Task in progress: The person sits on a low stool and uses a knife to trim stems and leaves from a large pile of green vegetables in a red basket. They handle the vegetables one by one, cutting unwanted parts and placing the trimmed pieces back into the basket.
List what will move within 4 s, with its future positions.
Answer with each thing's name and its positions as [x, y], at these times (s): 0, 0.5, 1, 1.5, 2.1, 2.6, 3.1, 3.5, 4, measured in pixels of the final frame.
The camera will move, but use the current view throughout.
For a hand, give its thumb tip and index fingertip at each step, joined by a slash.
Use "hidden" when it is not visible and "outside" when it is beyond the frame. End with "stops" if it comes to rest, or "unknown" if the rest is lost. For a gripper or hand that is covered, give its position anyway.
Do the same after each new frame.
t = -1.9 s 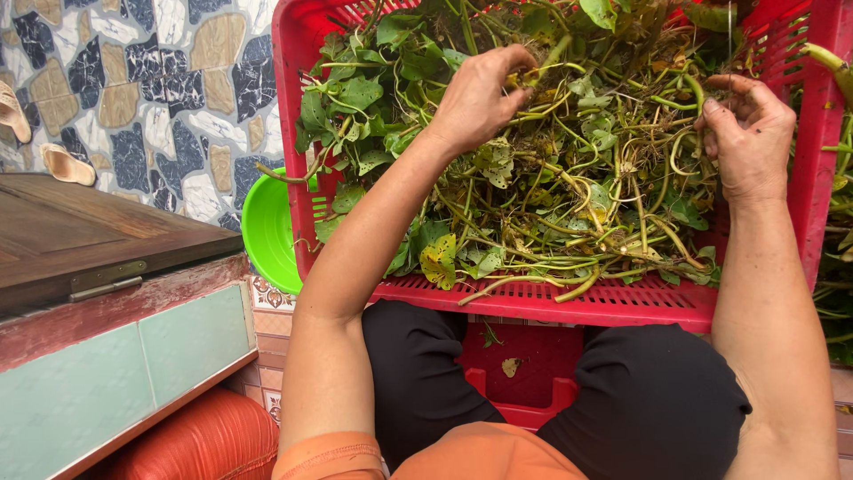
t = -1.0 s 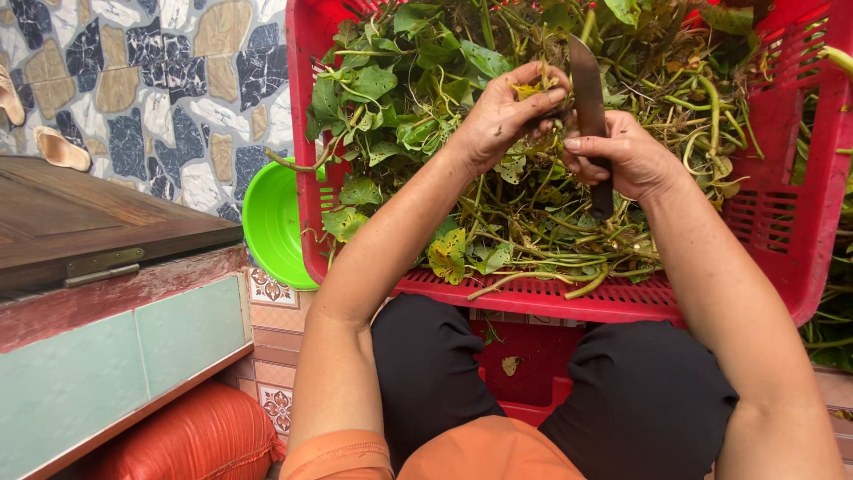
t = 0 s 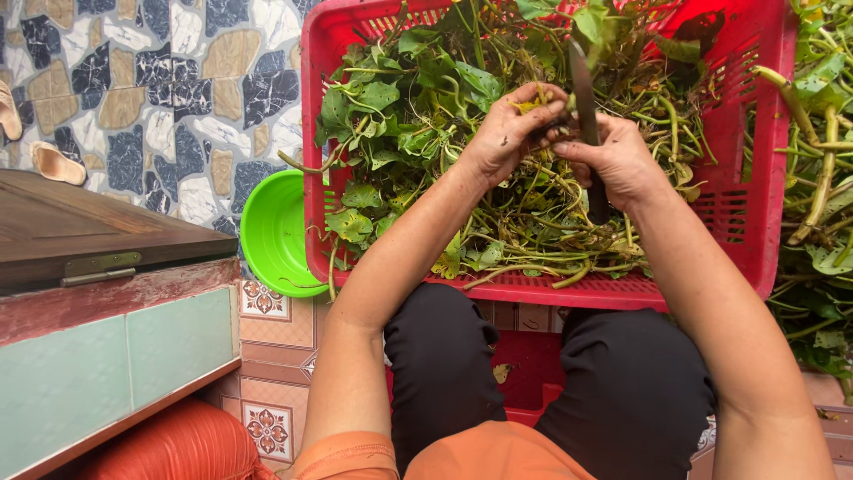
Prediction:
black-handled knife: [588, 127] [652, 131] [694, 108] [655, 115] [606, 132] [622, 135] [633, 141] [624, 147] [631, 146]
handful of wilted yellow leaves: hidden hidden [594, 104] [561, 100] [548, 58] [555, 115] [477, 41] [472, 73] [568, 95]
left hand: [558, 110]/[561, 102] [536, 122]/[541, 93] [567, 147]/[578, 145] [512, 141]/[523, 133] [536, 109]/[536, 102] [507, 141]/[510, 142] [471, 62]/[477, 48] [470, 132]/[474, 113] [532, 138]/[538, 138]
right hand: [556, 150]/[558, 133] [621, 151]/[626, 139] [654, 141]/[662, 136] [638, 135]/[658, 119] [586, 139]/[586, 126] [593, 144]/[594, 136] [605, 146]/[607, 141] [600, 149]/[602, 150] [608, 146]/[608, 144]

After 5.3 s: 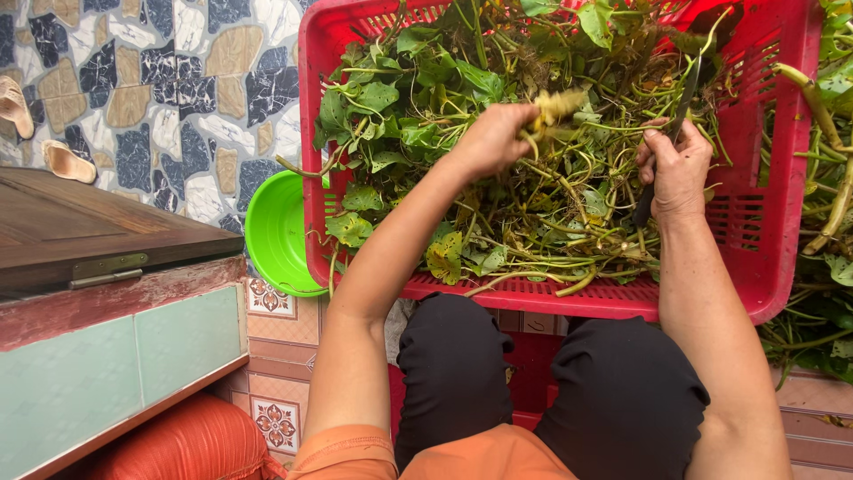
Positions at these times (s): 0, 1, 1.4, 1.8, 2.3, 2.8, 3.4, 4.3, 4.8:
black-handled knife: [670, 136] [732, 113] [687, 89] [625, 98] [657, 99] [647, 102] [638, 117] [730, 104] [665, 125]
handful of wilted yellow leaves: [554, 109] [551, 109] [552, 129] [530, 132] [514, 118] [564, 107] [515, 95] hidden hidden
short leafy vine shoot: hidden [600, 83] [615, 60] [580, 100] [646, 64] [623, 50] [641, 47] hidden hidden
left hand: [528, 140]/[539, 132] [555, 106]/[562, 104] [564, 119]/[571, 113] [540, 124]/[546, 117] [509, 112]/[509, 115] [583, 132]/[568, 99] [530, 97]/[532, 91] unknown
right hand: [651, 131]/[650, 127] [692, 129]/[716, 102] [643, 106]/[658, 45] [582, 125]/[580, 113] [614, 98]/[617, 94] [613, 96]/[619, 107] [607, 106]/[609, 124] [703, 89]/[704, 80] [661, 113]/[653, 103]

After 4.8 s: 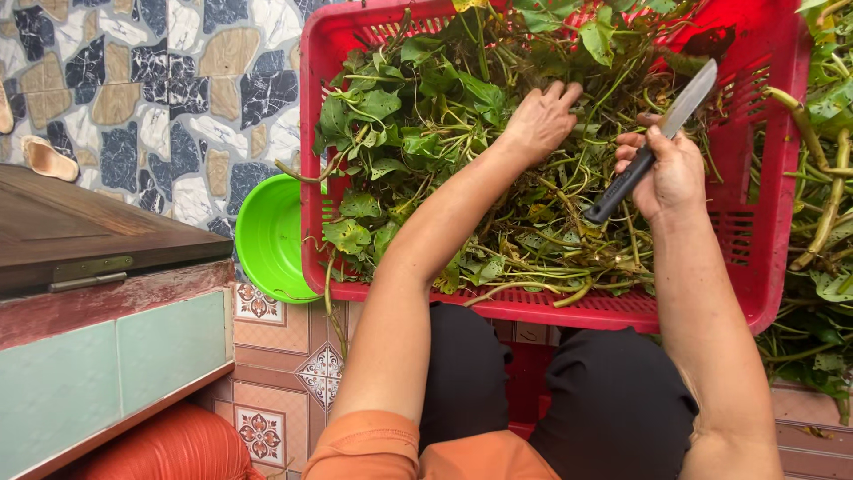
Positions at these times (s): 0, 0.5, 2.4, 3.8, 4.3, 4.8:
black-handled knife: [656, 140] [649, 144] [647, 87] [654, 74] [618, 64] [669, 72]
thin stem with a yellow leaf: hidden hidden [566, 54] [574, 51] [583, 19] hidden
left hand: [560, 125]/[565, 120] [547, 78]/[544, 68] [548, 40]/[554, 42] [569, 14]/[564, 7] unknown
right hand: [652, 128]/[644, 118] [641, 131]/[632, 125] [632, 24]/[632, 28] [625, 53]/[621, 42] [585, 46]/[593, 43] [660, 45]/[669, 32]

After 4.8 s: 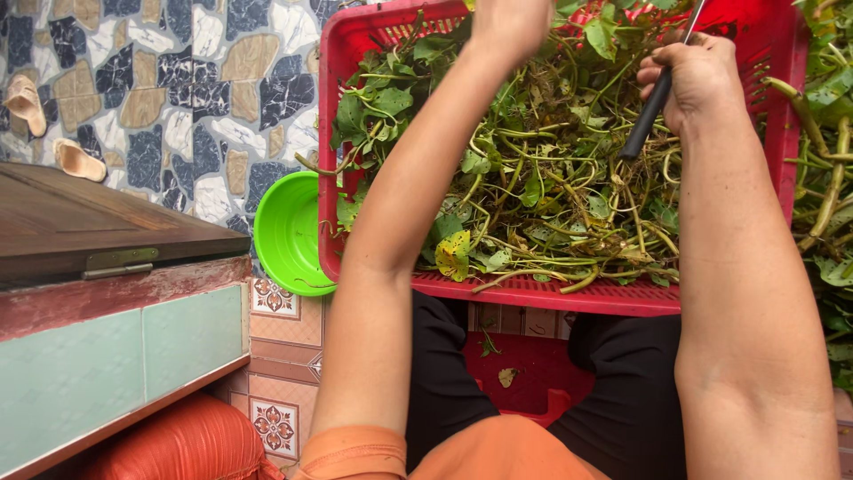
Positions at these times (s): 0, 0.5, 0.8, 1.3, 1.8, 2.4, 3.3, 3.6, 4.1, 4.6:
black-handled knife: [669, 73] [748, 52] [699, 55] [778, 36] outside [828, 66] [632, 32] [627, 20] [639, 35] [565, 103]
green vine stem: hidden [607, 56] [622, 28] hidden hidden hidden hidden hidden hidden hidden
thin vine stem with small leaves: hidden hidden hidden hidden outside [659, 29] [610, 41] [601, 47] [612, 49] [563, 95]
left hand: [574, 23]/[576, 11] [551, 94]/[555, 97] [600, 54]/[605, 61] [642, 115]/[646, 102] [674, 37]/[676, 46] [619, 64]/[632, 74] [602, 82]/[617, 64] [585, 67]/[588, 39] [594, 102]/[603, 73] [580, 82]/[584, 68]
right hand: [660, 47]/[668, 35] outside/[746, 16] [681, 0]/outside outside outside outside/[778, 14] [600, 95]/[600, 88] [622, 66]/[642, 4] [646, 52]/[634, 31] [569, 132]/[585, 39]

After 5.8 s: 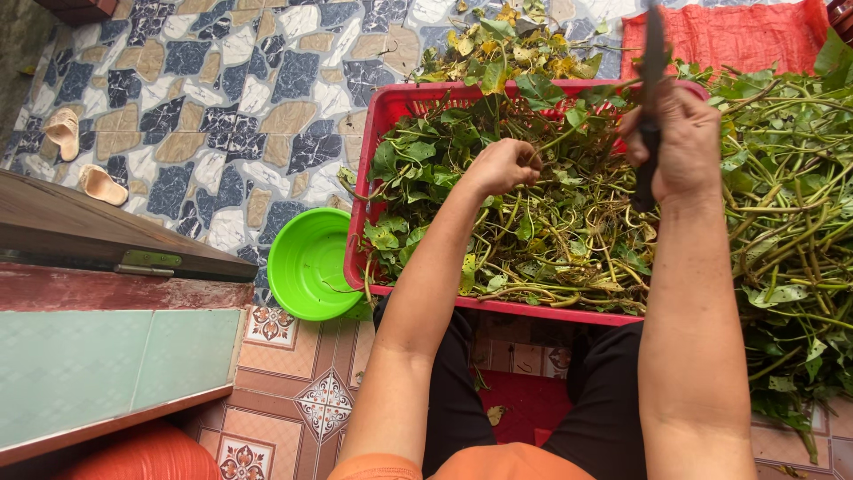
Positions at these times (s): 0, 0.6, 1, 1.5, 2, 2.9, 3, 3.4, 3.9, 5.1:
black-handled knife: [649, 107] [562, 129] [570, 127] [580, 124] [590, 121] [657, 169] [618, 142] [771, 148] [628, 96] [739, 109]
curved green vine stem: [580, 123] [635, 123] hidden hidden hidden hidden hidden hidden hidden hidden
thin vine stem with small leaves: hidden hidden [585, 113] [561, 118] [581, 82] hidden hidden hidden hidden hidden
long leafy vine: hidden hidden hidden hidden hidden hidden hidden hidden [570, 134] [605, 122]
left hand: [535, 177]/[537, 167] [548, 132]/[557, 131] [575, 125]/[579, 126] [511, 89]/[515, 86] [540, 101]/[556, 102] [585, 106]/[588, 104] [584, 91]/[587, 87] [509, 187]/[509, 184] [588, 129]/[588, 129] [498, 129]/[494, 110]
right hand: [660, 83]/[634, 103] [565, 139]/[579, 112] [784, 78]/[778, 85] [609, 132]/[609, 100] [602, 132]/[585, 123] [619, 153]/[626, 129] [591, 152]/[592, 145] [788, 111]/[800, 115] [633, 106]/[641, 80] [728, 95]/[721, 115]

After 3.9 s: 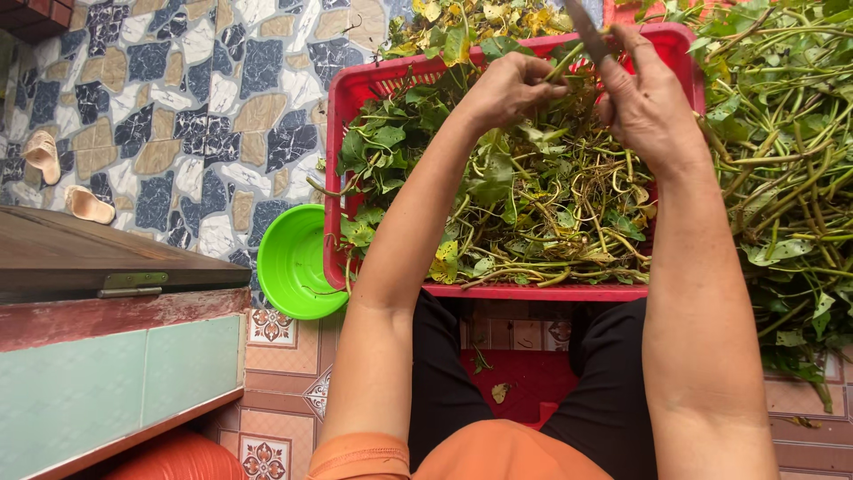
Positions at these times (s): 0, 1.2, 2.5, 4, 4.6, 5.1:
black-handled knife: [597, 51] [727, 51] [741, 48] [630, 64] [634, 63] [661, 60]
long leafy vine: [540, 100] [578, 81] [583, 62] [526, 96] [545, 89] [554, 92]
left hand: [560, 91]/[561, 91] [462, 103]/[456, 82] [533, 151]/[529, 150] [476, 74]/[480, 69] [520, 108]/[518, 96] [502, 117]/[509, 99]
right hand: [601, 63]/[612, 30] [713, 35]/[707, 60] [721, 29]/[723, 38] [603, 67]/[600, 62] [605, 55]/[601, 57] [624, 57]/[625, 54]

